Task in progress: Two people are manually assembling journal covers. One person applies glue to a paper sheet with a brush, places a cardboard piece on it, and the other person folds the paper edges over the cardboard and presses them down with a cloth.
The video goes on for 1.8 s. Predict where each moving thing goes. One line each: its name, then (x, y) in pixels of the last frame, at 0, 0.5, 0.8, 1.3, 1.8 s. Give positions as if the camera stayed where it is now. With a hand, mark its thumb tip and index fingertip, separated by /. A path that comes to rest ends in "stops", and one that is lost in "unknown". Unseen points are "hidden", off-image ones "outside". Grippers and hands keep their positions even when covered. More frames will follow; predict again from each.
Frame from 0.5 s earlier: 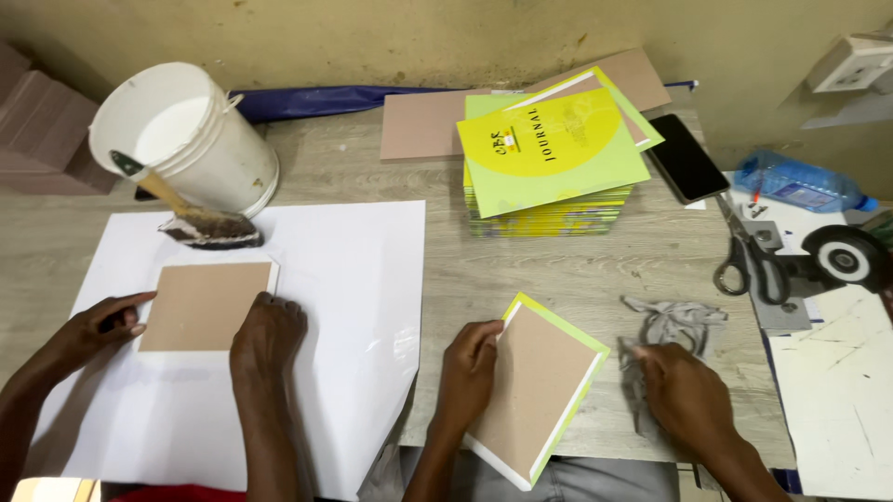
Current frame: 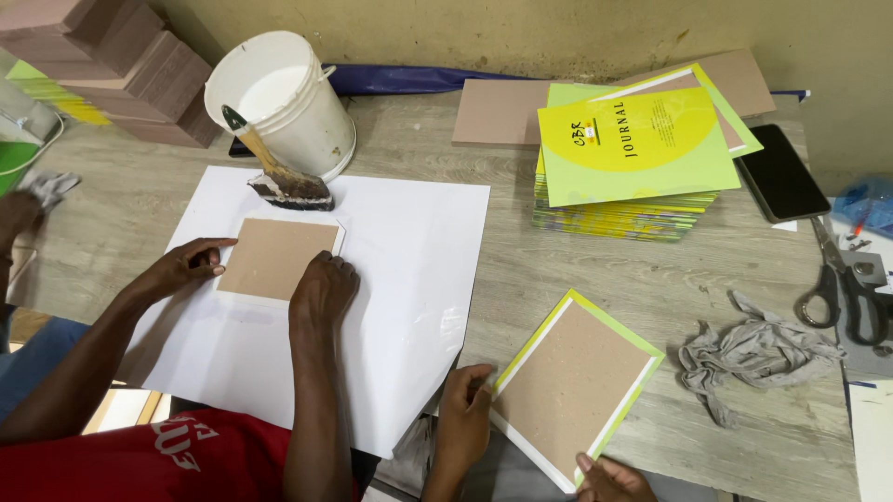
yellow-green edged cardboard journal cover: (573, 389) (617, 397) (627, 449) (591, 470) (598, 466)
left hand: (484, 395)/(492, 377) (532, 404)/(534, 413) (582, 439)/(577, 443) (606, 458)/(588, 460) (430, 413)/(393, 357)

